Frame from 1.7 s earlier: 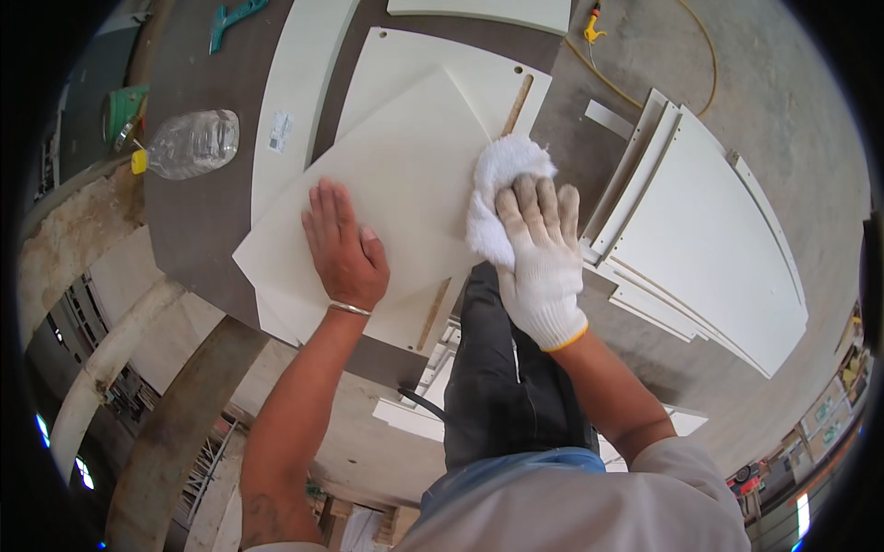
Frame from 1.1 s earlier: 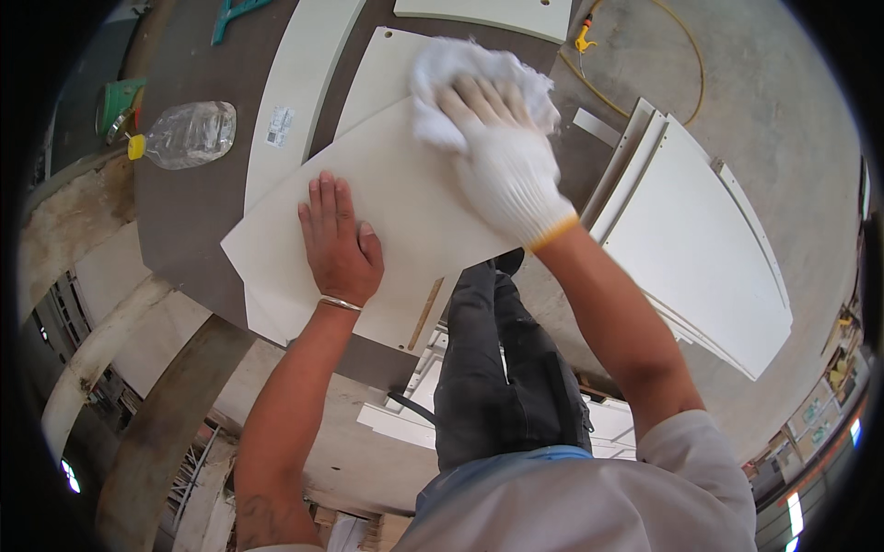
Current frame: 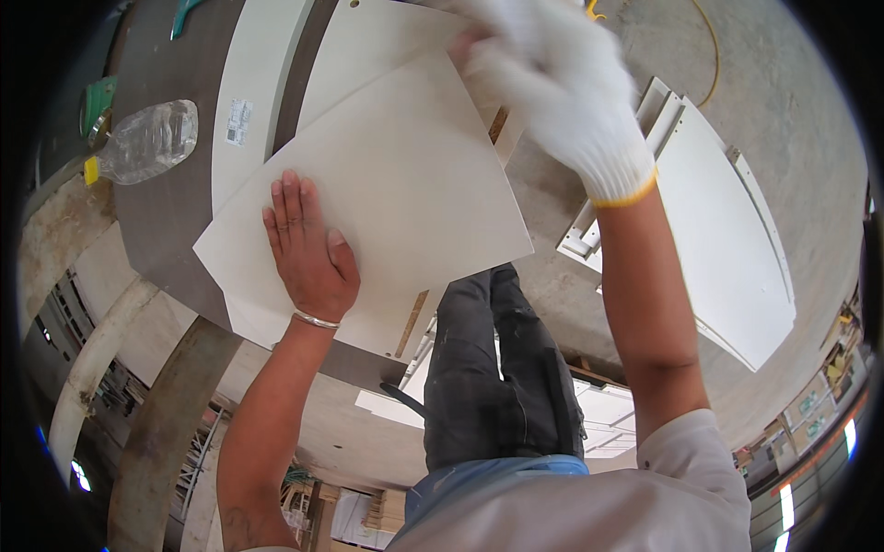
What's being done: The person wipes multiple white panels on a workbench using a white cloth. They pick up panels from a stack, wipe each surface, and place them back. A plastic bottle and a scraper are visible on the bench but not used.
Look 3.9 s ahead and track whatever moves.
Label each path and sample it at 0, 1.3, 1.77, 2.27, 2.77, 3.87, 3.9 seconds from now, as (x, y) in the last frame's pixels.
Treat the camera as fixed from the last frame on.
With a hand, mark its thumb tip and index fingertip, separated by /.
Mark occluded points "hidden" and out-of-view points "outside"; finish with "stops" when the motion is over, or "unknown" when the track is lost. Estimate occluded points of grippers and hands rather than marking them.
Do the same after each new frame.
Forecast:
white cloth: (497, 17) (460, 42) stops
left hand: (332, 232)/(304, 178) (348, 248)/(319, 195) (346, 251)/(318, 197) (348, 254)/(317, 198) (345, 253)/(315, 197) (351, 253)/(324, 199) (350, 253)/(323, 199)
right hand: (471, 50)/outside (541, 200)/(543, 200) (544, 214)/(539, 212) (531, 198)/(530, 194) (534, 205)/(532, 203) (540, 198)/(538, 201) (539, 196)/(537, 198)

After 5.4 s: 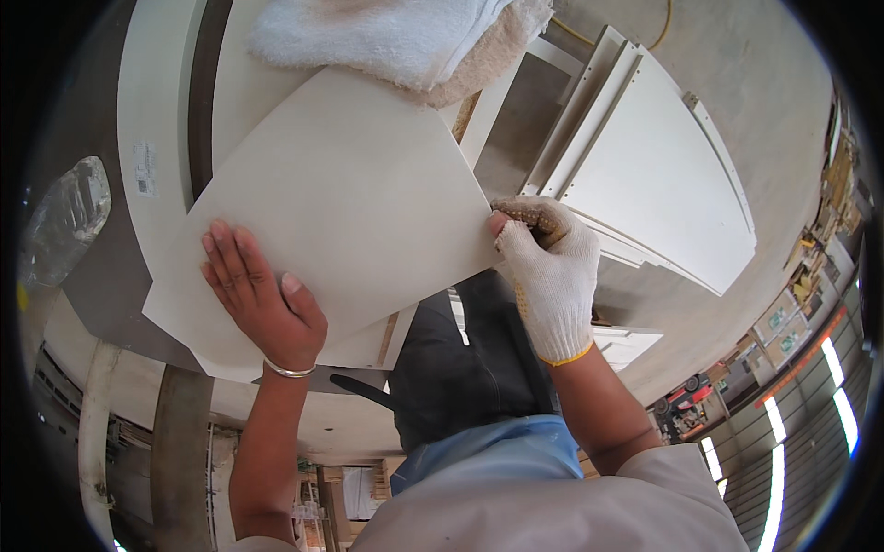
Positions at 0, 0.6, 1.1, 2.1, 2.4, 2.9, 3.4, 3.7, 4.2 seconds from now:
white cloth: (401, 39) (401, 39) (401, 39) (662, 182) (617, 198) (363, 269) (438, 209) (446, 186) (429, 132)
left hand: (286, 273)/(239, 223) (279, 270)/(235, 220) (271, 266)/(231, 218) (263, 265)/(222, 215) (258, 268)/(217, 217) (260, 262)/(218, 214) (276, 260)/(231, 211) (280, 255)/(235, 206) (283, 252)/(240, 203)
right hand: (502, 220)/(497, 211) (447, 138)/(446, 133) (570, 174)/(558, 161) (728, 240)/(718, 184) (578, 228)/(587, 201) (389, 343)/(378, 314) (431, 270)/(448, 232) (420, 248)/(442, 197) (410, 202)/(441, 146)

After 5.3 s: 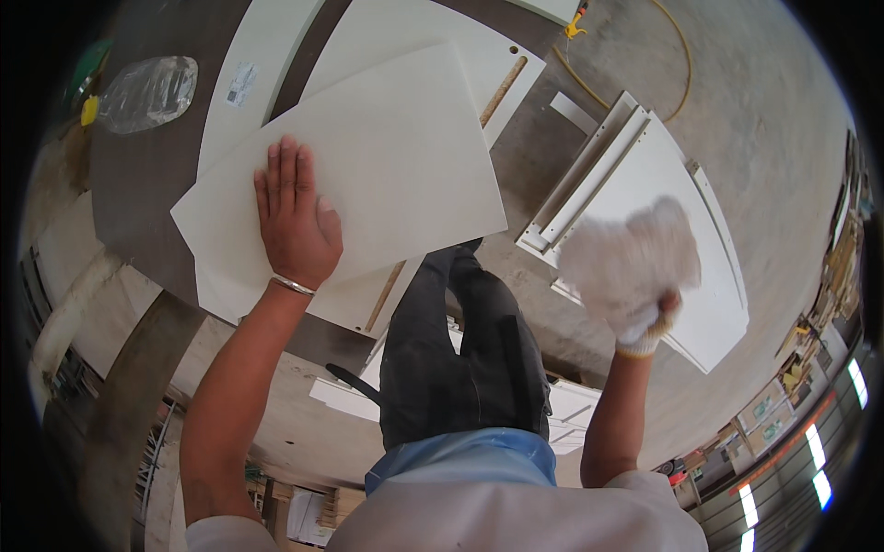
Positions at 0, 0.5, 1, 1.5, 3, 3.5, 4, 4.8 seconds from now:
white cloth: (628, 262) (393, 234) (428, 218) (381, 228) (186, 199) (330, 262) (290, 281) (371, 254)
left hand: (321, 198)/(306, 141) (314, 184)/(291, 134) (318, 177)/(293, 132) (312, 179)/(290, 132) (466, 226)/(472, 199) (423, 197)/(437, 161) (457, 216)/(441, 163) (343, 331)/(341, 314)
right hand: (647, 281)/(636, 228) (382, 303)/(353, 276) (424, 280)/(409, 233) (368, 289)/(343, 256) (207, 226)/(195, 205) (377, 293)/(333, 283) (331, 307)/(297, 302) (423, 299)/(379, 274)

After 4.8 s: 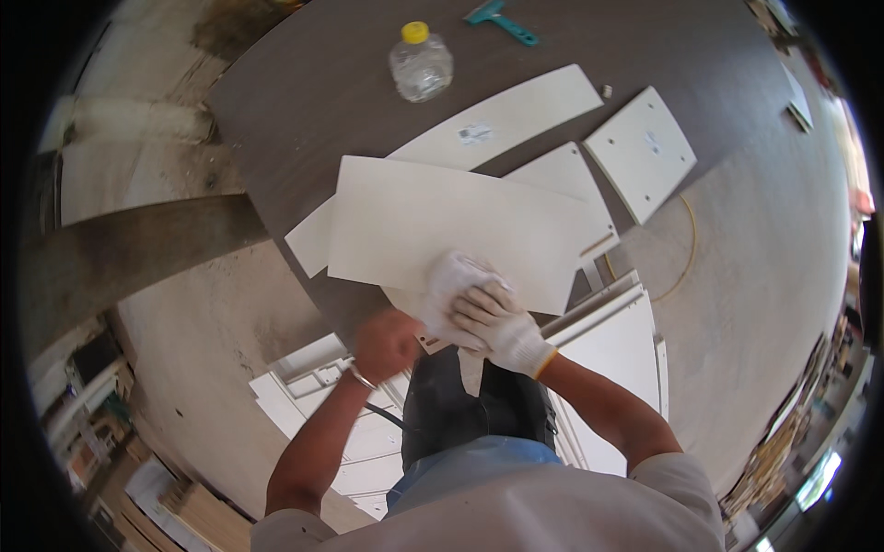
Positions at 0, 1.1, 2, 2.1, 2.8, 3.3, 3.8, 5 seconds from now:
white cloth: (456, 294) (568, 329) (564, 241) (526, 253) (407, 399) (354, 422) (398, 489) (432, 524)
white rectangular grooved panel: (449, 229) (456, 227) (429, 326) (375, 377) (458, 496) (460, 492) (467, 493) (491, 496)
left hand: (411, 334)/(422, 320) (357, 254)/(374, 225) (434, 401)/(420, 401) (436, 438)/(424, 442) (478, 484)/(484, 479) (474, 483)/(474, 471) (479, 481)/(477, 474) (507, 488)/(508, 483)
right hand: (473, 342)/(456, 310) (574, 348)/(572, 323) (579, 216)/(558, 216) (531, 227)/(514, 230) (381, 401)/(398, 394) (332, 431)/(347, 422) (379, 507)/(385, 483) (418, 537)/(418, 519)

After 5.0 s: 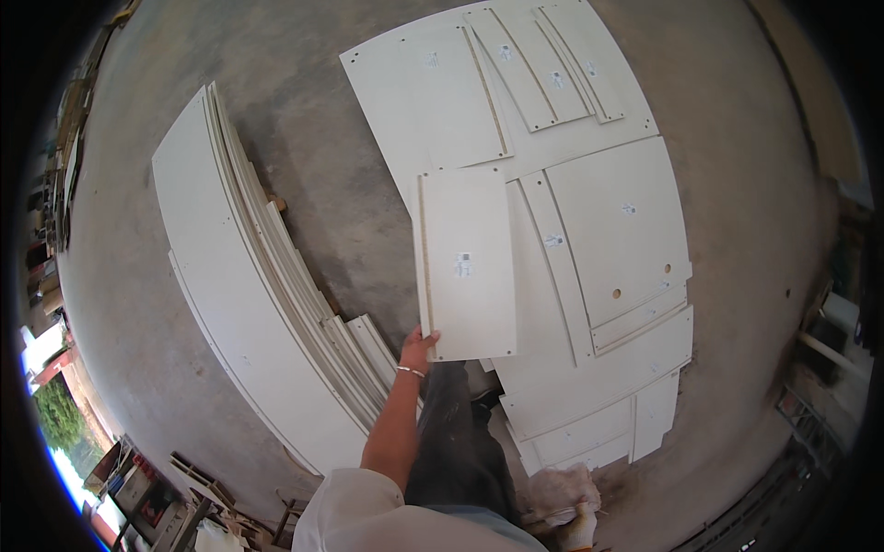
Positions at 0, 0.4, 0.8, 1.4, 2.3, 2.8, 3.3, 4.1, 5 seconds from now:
white cloth: (559, 491) (568, 464) (550, 456) (545, 449) (540, 449) (525, 457) (516, 462) (501, 471) outside
white rectangular grooved panel: (466, 264) (376, 158) (390, 123) (405, 113) (417, 109) (421, 109) (421, 107) (421, 107) hidden
left hand: (438, 327)/(436, 320) (359, 217)/(358, 216) (370, 176)/(366, 179) (394, 163)/(387, 171) (421, 163)/(399, 140) (480, 157)/(470, 130) (469, 146)/(462, 120) (433, 278)/(433, 250) (580, 450)/(584, 451)
right hand: (585, 496)/(575, 483) (591, 469)/(583, 459) (577, 457)/(564, 449) (568, 451)/(559, 445) (563, 452)/(556, 442) (549, 461)/(542, 454) (539, 466)/(529, 459) (521, 483)/(516, 467) outside

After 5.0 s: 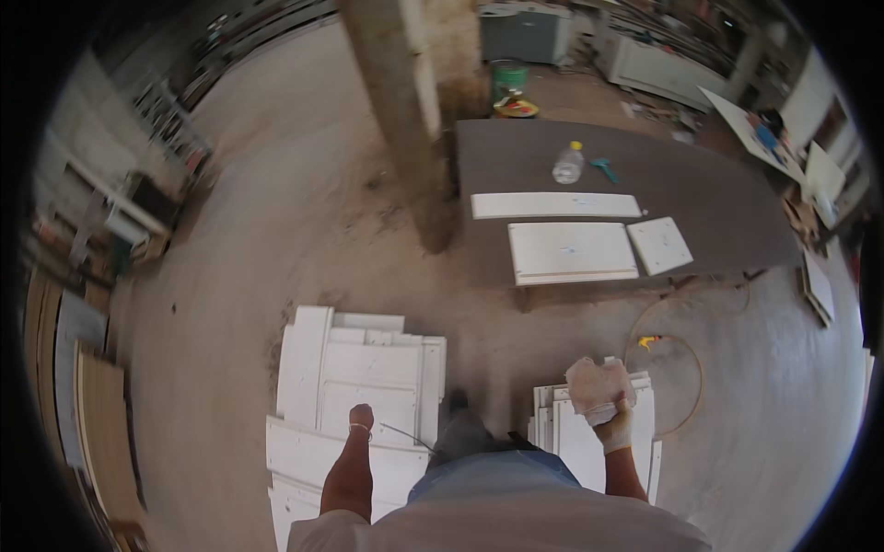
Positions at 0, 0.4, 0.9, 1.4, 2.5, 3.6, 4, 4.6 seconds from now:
white cloth: (598, 386) (606, 342) (639, 320) (665, 266) (649, 263) (605, 184) (588, 233) (655, 310)
clear plastic bottle with yellow cap: (569, 164) (569, 164) (569, 164) (569, 164) (575, 170) (570, 136) (550, 173) (547, 169)
left hand: (372, 420)/(369, 418) (430, 344)/(430, 341) (497, 244)/(501, 240) (557, 274)/(557, 267) (578, 185)/(566, 174) (564, 156)/(574, 155) (539, 186)/(535, 170) (602, 250)/(605, 234)
right hand: (625, 395)/(605, 371) (618, 354)/(613, 339) (648, 327)/(645, 323) (677, 275)/(669, 270) (667, 256)/(655, 262) (625, 181)/(605, 182) (613, 234)/(592, 236) (678, 316)/(666, 316)

